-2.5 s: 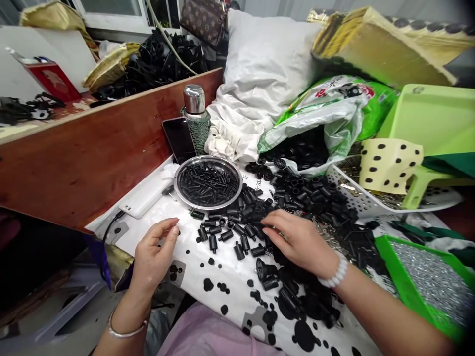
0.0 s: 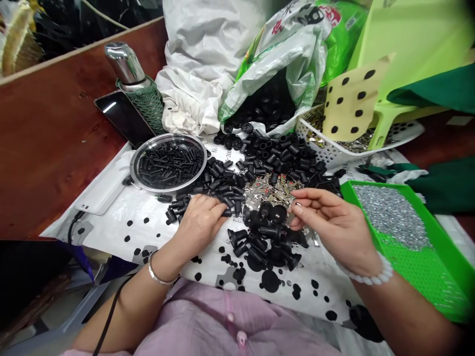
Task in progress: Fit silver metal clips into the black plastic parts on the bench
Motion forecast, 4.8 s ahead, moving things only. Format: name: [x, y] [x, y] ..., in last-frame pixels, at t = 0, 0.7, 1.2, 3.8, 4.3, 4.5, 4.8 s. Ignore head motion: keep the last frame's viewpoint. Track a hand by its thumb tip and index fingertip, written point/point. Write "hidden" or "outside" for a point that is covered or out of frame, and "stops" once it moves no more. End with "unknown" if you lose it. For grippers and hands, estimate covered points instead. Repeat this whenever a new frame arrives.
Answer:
black round plastic cap: hidden hidden hidden hidden hidden [245, 135] [260, 182]
silver metal clip: [294, 203] [267, 225] [244, 245] hidden hidden hidden hidden
left hand: [227, 216]/[228, 209] [237, 260]/[250, 251] [229, 251]/[242, 246] [245, 144]/[242, 137] [245, 146]/[243, 140] [247, 139]/[245, 139] [261, 183]/[266, 191]
right hand: [293, 206]/[294, 198] [262, 257]/[242, 258] [257, 252]/[246, 243] unknown

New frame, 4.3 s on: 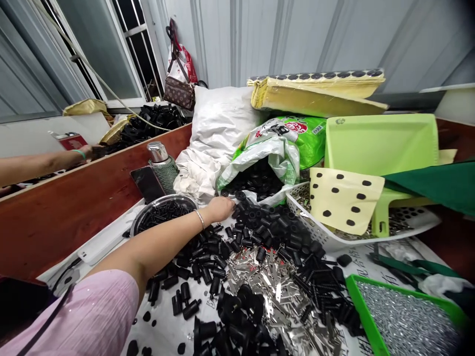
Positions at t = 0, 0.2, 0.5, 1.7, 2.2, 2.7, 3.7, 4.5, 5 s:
black round plastic cap: hidden [233, 204] [227, 261] [180, 336] [178, 344] [176, 343] outside outside [173, 352]
left hand: [236, 211]/[236, 205] [233, 209]/[233, 207] [226, 263]/[233, 272] [176, 353]/[198, 319] outside [174, 349]/outside outside [169, 354]/outside [171, 346]/[180, 351]

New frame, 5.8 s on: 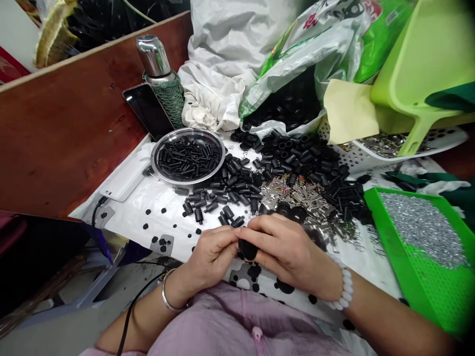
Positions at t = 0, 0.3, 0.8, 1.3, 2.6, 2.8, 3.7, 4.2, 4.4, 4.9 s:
black round plastic cap: [248, 248] [248, 244] [264, 271] [297, 254] [264, 260] [260, 256] [271, 266] hidden hidden hidden
silver metal clip: hidden [252, 243] [272, 276] [310, 256] hidden hidden hidden hidden hidden hidden
black plastic tube: hidden hidden hidden [238, 221] [255, 256] [253, 253] [257, 261] hidden hidden hidden
left hand: [239, 242]/[245, 252] [240, 243]/[250, 246] [243, 265]/[256, 254] [239, 224]/[241, 217] [255, 257]/[259, 270] [253, 254]/[259, 263] [261, 267]/[268, 273] [280, 238]/[289, 219] [267, 231]/[277, 218] [258, 221]/[263, 213]
right hand: [252, 252]/[235, 233] [251, 267]/[248, 224] [279, 278]/[272, 274] [311, 263]/[310, 255] [272, 272]/[256, 247] [265, 269]/[255, 241] [272, 289]/[263, 243] [316, 246]/[322, 204] [338, 233]/[338, 205] [315, 183]/[311, 177]

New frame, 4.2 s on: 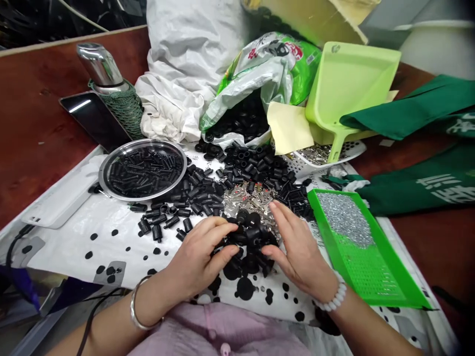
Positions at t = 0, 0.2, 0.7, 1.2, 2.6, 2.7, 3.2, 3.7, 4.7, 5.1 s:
black plastic tube: hidden hidden hidden hidden [190, 235] [187, 235] [174, 229] [186, 223] [191, 235] [189, 228]
left hand: [233, 247]/[240, 228] [223, 241]/[231, 227] [215, 233]/[221, 223] [213, 193]/[210, 187] [199, 235]/[199, 225] [196, 237]/[194, 228] [182, 231]/[177, 226] [193, 228]/[196, 216] [193, 236]/[200, 224] [196, 238]/[204, 225]
right hand: [264, 250]/[268, 210] [283, 234]/[283, 209] [268, 190]/[266, 184] [234, 182]/[232, 180] [285, 213]/[286, 220] [284, 209]/[285, 214] [246, 163]/[244, 167] [205, 203]/[201, 199] [194, 233]/[205, 242] [197, 232]/[207, 245]

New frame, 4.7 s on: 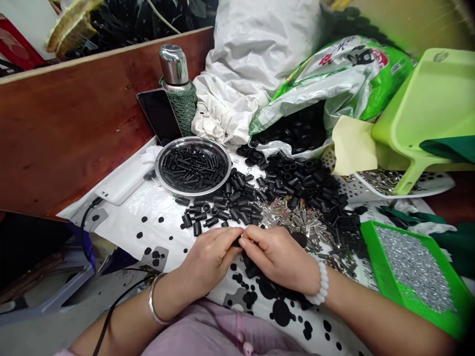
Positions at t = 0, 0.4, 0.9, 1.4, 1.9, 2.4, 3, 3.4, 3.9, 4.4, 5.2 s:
black plastic tube: [237, 242] [234, 234] [231, 225] [222, 238] [217, 223] [233, 245] [223, 236] [229, 236] [231, 232] [225, 233] [223, 241]
black round plastic cap: hidden hidden hidden hidden [286, 198] [265, 254] [252, 238] [256, 239] [258, 240] [251, 244] [248, 252]
silver metal clip: hidden hidden hidden hidden hidden hidden [272, 224] [284, 230] [280, 233] [264, 248] hidden
left hand: [238, 244]/[246, 233] [241, 246]/[250, 235] [237, 229]/[242, 226] [237, 230]/[238, 232] [238, 221]/[240, 210] [262, 245]/[265, 236] [246, 235]/[249, 226] [252, 233]/[254, 226] [259, 231]/[256, 226] [248, 233]/[252, 230] [247, 242]/[250, 236]
right hand: [242, 241]/[250, 253] [245, 242]/[252, 257] [271, 186]/[271, 189] [260, 164]/[264, 160] [294, 189]/[302, 202] [277, 243]/[277, 251] [283, 222]/[274, 224] [299, 231]/[291, 228] [293, 239]/[287, 230] [280, 257]/[272, 254] [257, 257]/[248, 256]

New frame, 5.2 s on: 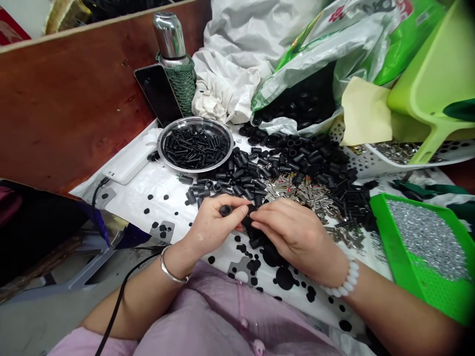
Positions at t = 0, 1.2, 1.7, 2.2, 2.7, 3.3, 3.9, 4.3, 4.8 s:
black plastic tube: [225, 211] [234, 226] [225, 226] [215, 233] [216, 239] [220, 230] [229, 212] [243, 227] [247, 236]
black round plastic cap: [250, 219] [260, 213] [255, 218] [244, 227] [244, 229] [246, 220] [286, 221] [291, 225] [274, 241]
silver metal clip: hidden hidden hidden [248, 224] [250, 227] [251, 218] [275, 218] [281, 221] [262, 236]
left hand: [249, 209]/[252, 205] [249, 217]/[261, 212] [241, 216]/[252, 212] [234, 222]/[242, 220] [233, 226]/[243, 225] [238, 219]/[249, 217] [244, 213]/[246, 212] [258, 229]/[270, 220] [269, 247]/[284, 220]
right hand: [258, 220]/[250, 221] [266, 213]/[265, 213] [258, 229]/[251, 202] [245, 242]/[236, 210] [243, 248]/[238, 213] [257, 227]/[253, 212] [294, 221]/[292, 215] [300, 227]/[299, 222] [292, 247]/[280, 243]

